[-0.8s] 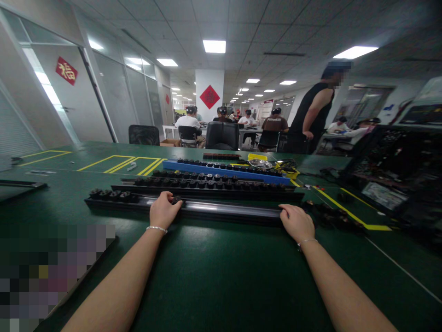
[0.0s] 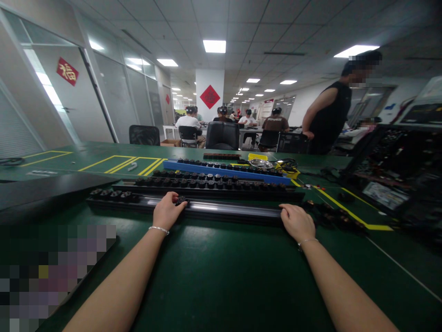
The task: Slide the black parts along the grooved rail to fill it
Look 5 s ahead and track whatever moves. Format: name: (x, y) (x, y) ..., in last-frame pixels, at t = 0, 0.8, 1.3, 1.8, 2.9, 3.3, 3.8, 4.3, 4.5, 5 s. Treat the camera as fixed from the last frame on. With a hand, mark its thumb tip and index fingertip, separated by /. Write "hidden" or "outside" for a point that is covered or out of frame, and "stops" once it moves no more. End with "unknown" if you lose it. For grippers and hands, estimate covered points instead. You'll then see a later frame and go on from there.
small black round-topped part: (180, 200) (185, 199) (189, 199) (192, 201) (196, 202) (198, 202) (201, 203) (203, 203) stops
left hand: (185, 202)/(177, 197) (189, 201)/(182, 203) (189, 201)/(186, 204) (185, 201)/(187, 203) (188, 204)/(191, 204) (191, 206)/(193, 204) (193, 207)/(196, 204) (195, 210)/(199, 204) stops
right hand: (285, 210)/(279, 207) (285, 208)/(280, 206) (285, 208)/(280, 206) (285, 208)/(280, 206) (285, 208)/(280, 206) (285, 209)/(280, 206) (285, 208)/(280, 206) (285, 208)/(280, 206) (285, 209)/(280, 206) (260, 210)/(255, 204)

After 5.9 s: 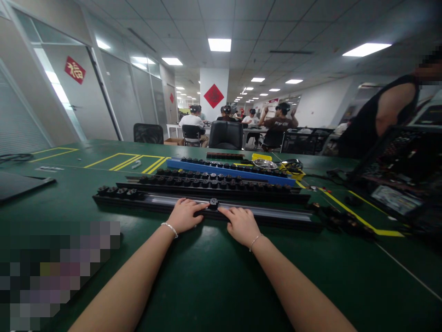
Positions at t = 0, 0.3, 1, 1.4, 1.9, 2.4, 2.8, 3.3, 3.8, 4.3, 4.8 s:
small black round-topped part: (213, 203) (214, 203) (217, 203) (218, 204) (221, 204) (223, 205) (224, 205) (225, 205) (228, 205) (231, 205) (233, 205)
right hand: (230, 223)/(220, 209) (230, 223)/(219, 209) (231, 221)/(221, 210) (232, 223)/(222, 210) (235, 223)/(225, 210) (236, 222)/(226, 210) (237, 221)/(227, 211) (237, 221)/(228, 211) (239, 221)/(231, 211) (241, 219)/(234, 212) (242, 218)/(237, 213)

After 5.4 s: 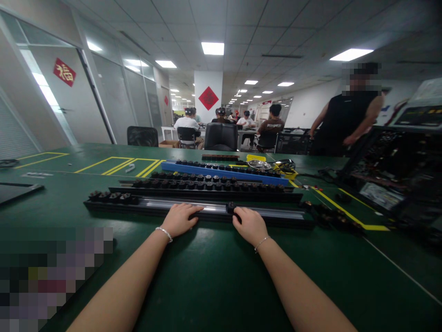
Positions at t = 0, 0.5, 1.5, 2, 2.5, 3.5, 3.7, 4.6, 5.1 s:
small black round-topped part: (231, 207) (233, 206) (240, 207) (243, 208) (245, 208) (258, 208) (260, 208) (263, 209) (266, 210)
right hand: (235, 216)/(234, 215) (232, 210)/(237, 215) (238, 209)/(240, 207) (240, 209)/(242, 207) (242, 209)/(245, 208) (254, 209)/(256, 210) (256, 209)/(259, 211) (260, 209)/(263, 211) (261, 210)/(265, 212)

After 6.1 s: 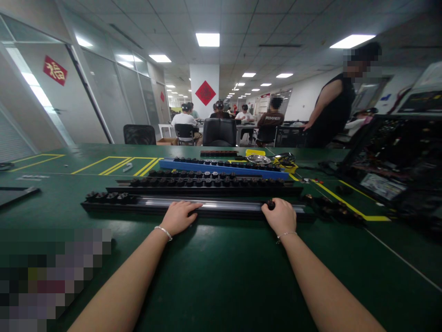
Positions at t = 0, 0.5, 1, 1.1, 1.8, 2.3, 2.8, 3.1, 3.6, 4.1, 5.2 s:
small black round-topped part: (271, 205) (274, 205) (276, 205) (276, 205) (280, 205) (282, 205) (285, 205) (286, 205) (288, 204) (292, 206) (301, 206)
right hand: (267, 205)/(269, 206) (270, 205)/(272, 207) (272, 205)/(275, 207) (272, 205)/(275, 207) (275, 205)/(279, 207) (278, 205)/(281, 206) (279, 205)/(284, 203) (281, 205)/(285, 203) (283, 205)/(287, 203) (286, 205)/(291, 204) (294, 205)/(298, 204)

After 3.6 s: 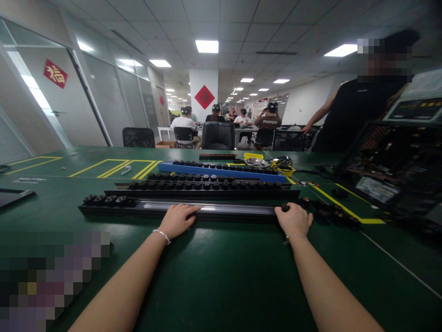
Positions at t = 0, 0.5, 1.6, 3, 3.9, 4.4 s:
small black round-topped part: (285, 207) (288, 209) (298, 209) (311, 211) (316, 211) hidden
right hand: (280, 208)/(284, 207) (282, 208)/(288, 207) (291, 208)/(295, 207) (301, 209)/(307, 206) (309, 210)/(317, 206) unknown

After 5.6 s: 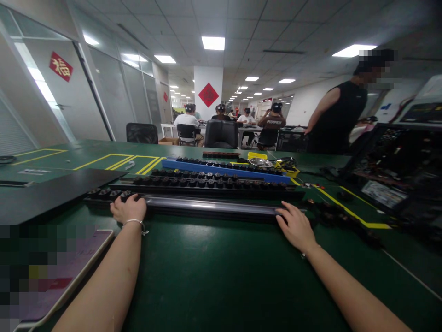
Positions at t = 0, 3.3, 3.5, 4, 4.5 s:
left hand: (142, 198)/(137, 195) (142, 197)/(139, 191) (143, 194)/(128, 192) (147, 194)/(134, 193) (148, 194)/(137, 192)
right hand: (279, 216)/(276, 212) (282, 212)/(281, 221) stops

